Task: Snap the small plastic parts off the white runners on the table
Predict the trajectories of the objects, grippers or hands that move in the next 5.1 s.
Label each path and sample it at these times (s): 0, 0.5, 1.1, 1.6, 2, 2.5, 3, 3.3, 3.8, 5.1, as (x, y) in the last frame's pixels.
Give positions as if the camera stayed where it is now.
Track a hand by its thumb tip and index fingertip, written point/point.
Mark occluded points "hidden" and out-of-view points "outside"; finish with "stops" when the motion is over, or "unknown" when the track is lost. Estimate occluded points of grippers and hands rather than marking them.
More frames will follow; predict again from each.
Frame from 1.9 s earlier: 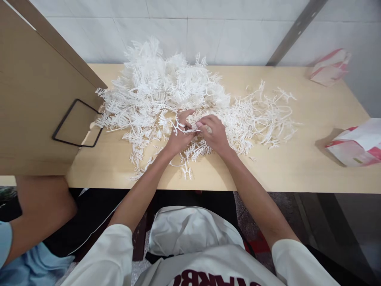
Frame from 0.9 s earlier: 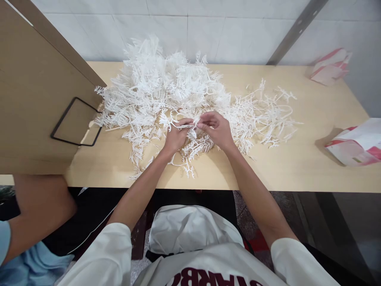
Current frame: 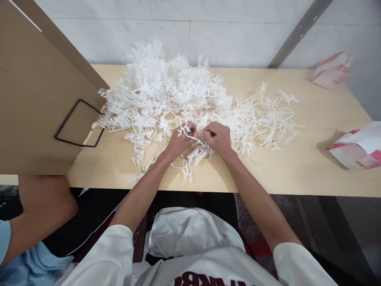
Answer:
white branched plastic runner: (187, 132) (185, 131) (188, 133) (188, 133) (192, 135) (189, 131) (181, 126) (182, 129) (186, 141) (186, 135)
left hand: (196, 132)/(196, 132) (197, 128)/(199, 126) (198, 132)/(199, 131) (197, 132)/(198, 133) (195, 137)/(193, 137) (193, 128)/(193, 129) (187, 116)/(189, 122) (194, 118)/(195, 123) (201, 130)/(197, 129) (198, 131)/(199, 130)
right hand: (206, 131)/(204, 138) (199, 127)/(196, 130) (205, 129)/(201, 131) (198, 128)/(197, 131) (200, 130)/(198, 135) (203, 125)/(200, 127) (191, 137)/(189, 128) (201, 125)/(199, 116) (206, 120)/(206, 112) (203, 122)/(200, 129)

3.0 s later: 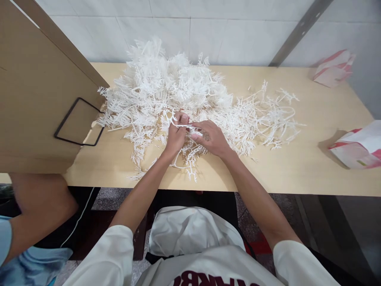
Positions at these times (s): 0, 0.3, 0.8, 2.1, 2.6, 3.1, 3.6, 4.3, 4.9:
white branched plastic runner: (182, 125) (183, 127) (187, 140) (187, 133) (193, 142) (196, 143) (185, 128) (185, 129) (180, 127)
left hand: (188, 114)/(190, 120) (195, 117)/(196, 122) (201, 129)/(198, 127) (198, 129)/(200, 129) (201, 140)/(196, 137) (191, 134)/(194, 138) (196, 125)/(198, 125) (198, 128)/(198, 125) (188, 123)/(187, 123)
right hand: (192, 136)/(190, 126) (202, 123)/(200, 115) (207, 119)/(207, 110) (204, 121)/(200, 127) (200, 131)/(203, 138) (203, 135)/(203, 141) (201, 127)/(199, 129) (204, 129)/(203, 131) (203, 128)/(209, 138)

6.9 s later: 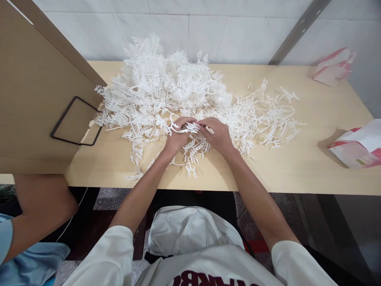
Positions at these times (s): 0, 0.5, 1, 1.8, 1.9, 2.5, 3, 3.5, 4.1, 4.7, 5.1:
left hand: (192, 127)/(196, 123) (196, 131)/(197, 132) (194, 128)/(196, 126) (199, 123)/(199, 130) (199, 124)/(199, 132) (196, 127)/(192, 132) (199, 134)/(195, 136) (197, 121)/(195, 126) (199, 124)/(199, 130) (196, 131)/(197, 135) (196, 136)/(196, 139)
right hand: (198, 127)/(195, 125) (203, 131)/(203, 132) (201, 125)/(201, 127) (199, 125)/(197, 120) (199, 125)/(197, 122) (197, 129)/(198, 129) (201, 130)/(202, 134) (203, 121)/(202, 116) (200, 122)/(200, 122) (202, 132)/(198, 128) (198, 136)/(201, 138)

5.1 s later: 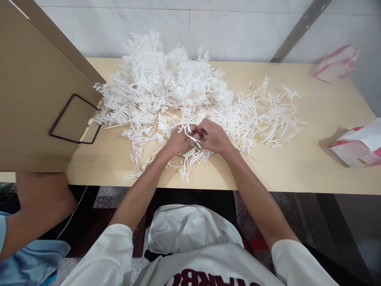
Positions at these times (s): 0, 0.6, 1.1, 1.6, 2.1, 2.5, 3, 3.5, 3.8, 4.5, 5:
white branched plastic runner: (190, 133) (189, 130) (190, 129) (188, 130) (190, 130) (186, 134) (176, 122) (184, 128) (185, 130) (184, 127) (187, 130)
left hand: (197, 135)/(196, 138) (197, 130)/(196, 135) (198, 126)/(199, 130) (193, 130)/(193, 134) (195, 127)/(198, 127) (195, 125)/(196, 129) (190, 113)/(188, 112) (198, 121)/(197, 119) (201, 129)/(202, 118) (198, 122)/(192, 120) (203, 129)/(197, 128)
right hand: (198, 134)/(201, 136) (208, 128)/(204, 126) (200, 123)/(200, 128) (208, 125)/(205, 131) (201, 124)/(196, 123) (233, 104)/(228, 108) (205, 119)/(199, 119) (206, 118)/(205, 119) (213, 112)/(212, 115) (199, 123)/(196, 118) (200, 125)/(201, 123)

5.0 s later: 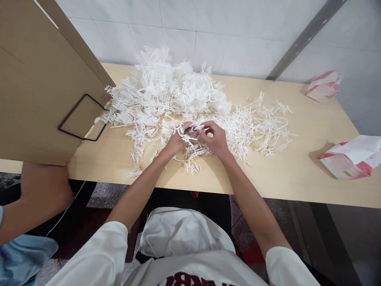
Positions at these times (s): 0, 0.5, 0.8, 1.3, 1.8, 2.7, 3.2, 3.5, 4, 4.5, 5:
white branched plastic runner: (187, 134) (188, 136) (190, 140) (190, 138) (196, 141) (184, 136) (187, 138) (185, 137) (186, 136) (186, 139) (179, 133)
left hand: (202, 134)/(196, 133) (201, 133)/(193, 134) (204, 140)/(202, 139) (203, 137)/(197, 137) (199, 139)/(197, 142) (193, 128)/(192, 130) (198, 132)/(194, 135) (195, 129)/(193, 131) (200, 129)/(194, 131) (199, 133)/(194, 133) (195, 124)/(189, 124)
right hand: (200, 130)/(200, 128) (199, 133)/(197, 130) (203, 138)/(202, 139) (202, 135)/(203, 135) (202, 139)/(206, 141) (204, 129)/(199, 127) (200, 132)/(198, 134) (206, 128)/(205, 132) (198, 132)/(197, 132) (200, 134)/(199, 137) (202, 128)/(196, 122)

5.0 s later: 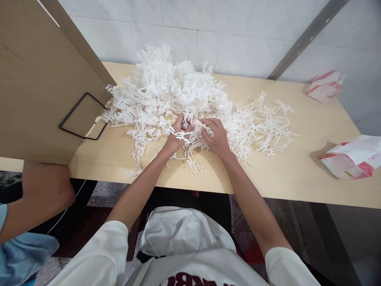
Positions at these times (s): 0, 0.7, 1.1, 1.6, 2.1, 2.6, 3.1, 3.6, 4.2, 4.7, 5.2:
white branched plastic runner: (180, 133) (186, 143) (185, 137) (196, 139) (168, 125) (178, 127) (177, 126) (179, 128) (184, 136) (180, 133) (184, 136)
left hand: (196, 123)/(190, 124) (195, 127)/(190, 131) (197, 126)/(191, 125) (197, 130)/(193, 133) (181, 118)/(176, 118) (195, 122)/(185, 123) (192, 117)/(184, 120) (178, 113)/(191, 118) (200, 125)/(196, 128) (198, 125)/(194, 121) (201, 129)/(196, 123)
right hand: (203, 127)/(198, 121) (203, 135)/(204, 139) (199, 129)/(197, 127) (199, 134)/(198, 137) (200, 131)/(205, 138) (198, 128)/(196, 126) (203, 129)/(198, 126) (190, 134)/(190, 128) (207, 123)/(205, 124) (203, 125)/(203, 129) (200, 128)/(198, 127)

